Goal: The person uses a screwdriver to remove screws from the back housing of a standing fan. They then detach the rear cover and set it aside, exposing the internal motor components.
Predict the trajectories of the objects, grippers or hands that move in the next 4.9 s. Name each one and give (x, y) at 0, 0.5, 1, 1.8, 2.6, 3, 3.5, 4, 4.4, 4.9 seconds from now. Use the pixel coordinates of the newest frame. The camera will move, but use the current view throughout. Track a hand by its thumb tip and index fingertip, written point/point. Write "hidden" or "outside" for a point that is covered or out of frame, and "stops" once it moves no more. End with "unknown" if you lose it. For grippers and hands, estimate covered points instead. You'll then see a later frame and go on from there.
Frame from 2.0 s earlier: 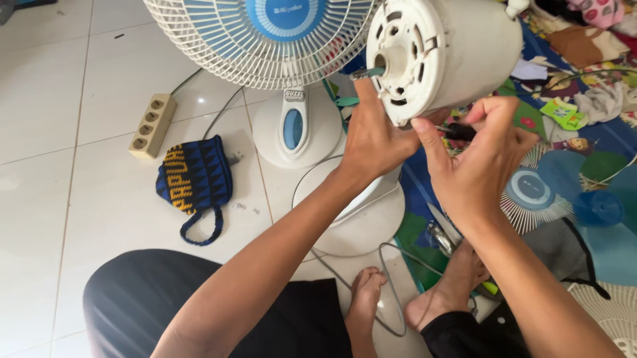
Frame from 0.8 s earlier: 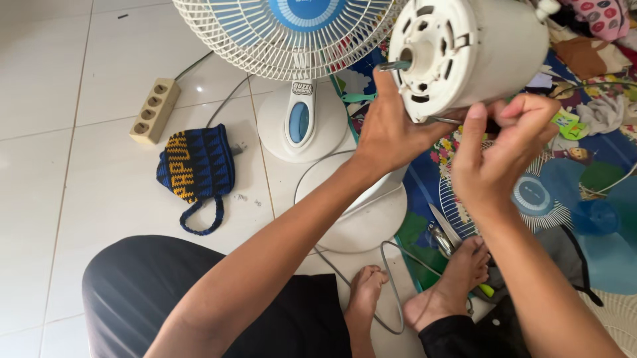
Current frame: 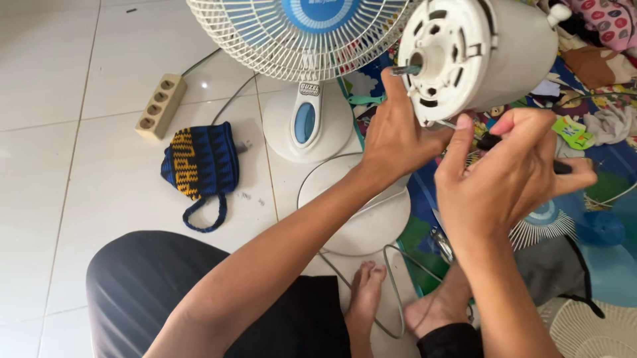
white standing fan without blades or guard: (466, 62) (461, 69) (460, 68) (461, 71) (467, 75) (462, 72) (457, 71) (448, 76) stops
black-handled screwdriver: (488, 141) (514, 148) (540, 96) (550, 91) (542, 100) (538, 98) (533, 106) (528, 106) (547, 97) (534, 97)
left hand: (454, 125)/(403, 81) (458, 132)/(396, 57) (450, 134)/(406, 70) (439, 141)/(416, 76) (428, 136)/(412, 70) (439, 138)/(412, 73) (446, 134)/(397, 81) (444, 137)/(395, 91) (452, 145)/(374, 58) (475, 132)/(361, 2)
right hand: (467, 131)/(497, 145) (500, 132)/(518, 142) (488, 78)/(524, 85) (495, 79)/(532, 84) (475, 98)/(527, 85) (479, 94)/(519, 94) (479, 104)/(510, 101) (472, 118)/(515, 113) (505, 90)/(515, 108) (497, 82)/(511, 96)

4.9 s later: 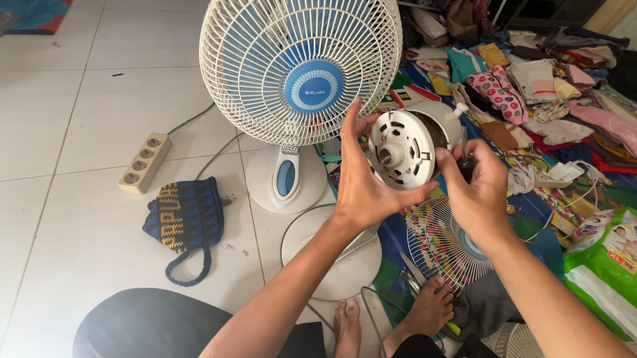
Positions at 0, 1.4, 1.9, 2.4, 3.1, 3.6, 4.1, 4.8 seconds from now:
white standing fan without blades or guard: (410, 149) (425, 151) (387, 128) (388, 123) (363, 124) (407, 139) (408, 136) (414, 136)
black-handled screwdriver: (465, 162) (441, 220) (434, 205) (412, 197) (402, 191) (397, 194) (395, 174) (374, 183)
left hand: (431, 187)/(352, 99) (406, 206)/(413, 183) (397, 171)/(367, 146) (391, 171)/(371, 141) (376, 187)/(353, 156) (389, 159)/(424, 93) (395, 155)/(430, 96) (401, 154)/(434, 89)
right hand: (441, 151)/(450, 160) (418, 217)/(432, 224) (428, 204)/(424, 203) (408, 197)/(412, 205) (399, 189)/(393, 197) (390, 178)/(376, 184) (398, 172)/(377, 186) (405, 164)/(382, 175)

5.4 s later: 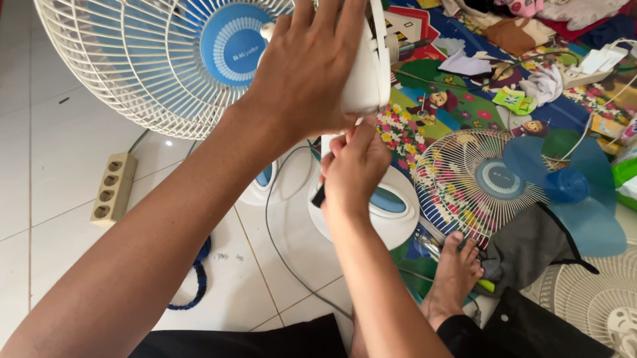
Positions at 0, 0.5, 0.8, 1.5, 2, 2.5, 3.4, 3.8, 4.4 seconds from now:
white standing fan without blades or guard: (358, 80) (362, 76) (359, 75) (363, 80) (370, 79) (343, 75) (356, 77) (363, 67) (367, 75)
black-handled screwdriver: (333, 169) (339, 164) (335, 162) (358, 154) (344, 150) (354, 140) (345, 142) (362, 136) (364, 139)
left hand: (351, 115)/outside (349, 111)/outside (356, 112)/outside (346, 115)/outside (358, 118)/outside (339, 175)/(309, 141) (373, 110)/outside (370, 105)/outside (372, 109)/outside
right hand: (373, 113)/(343, 145) (370, 108)/(345, 138) (369, 104)/(345, 131) (375, 122)/(362, 139) (396, 98)/(364, 109) (394, 109)/(373, 118) (345, 134)/(326, 141) (369, 115)/(351, 136) (357, 121)/(340, 139)

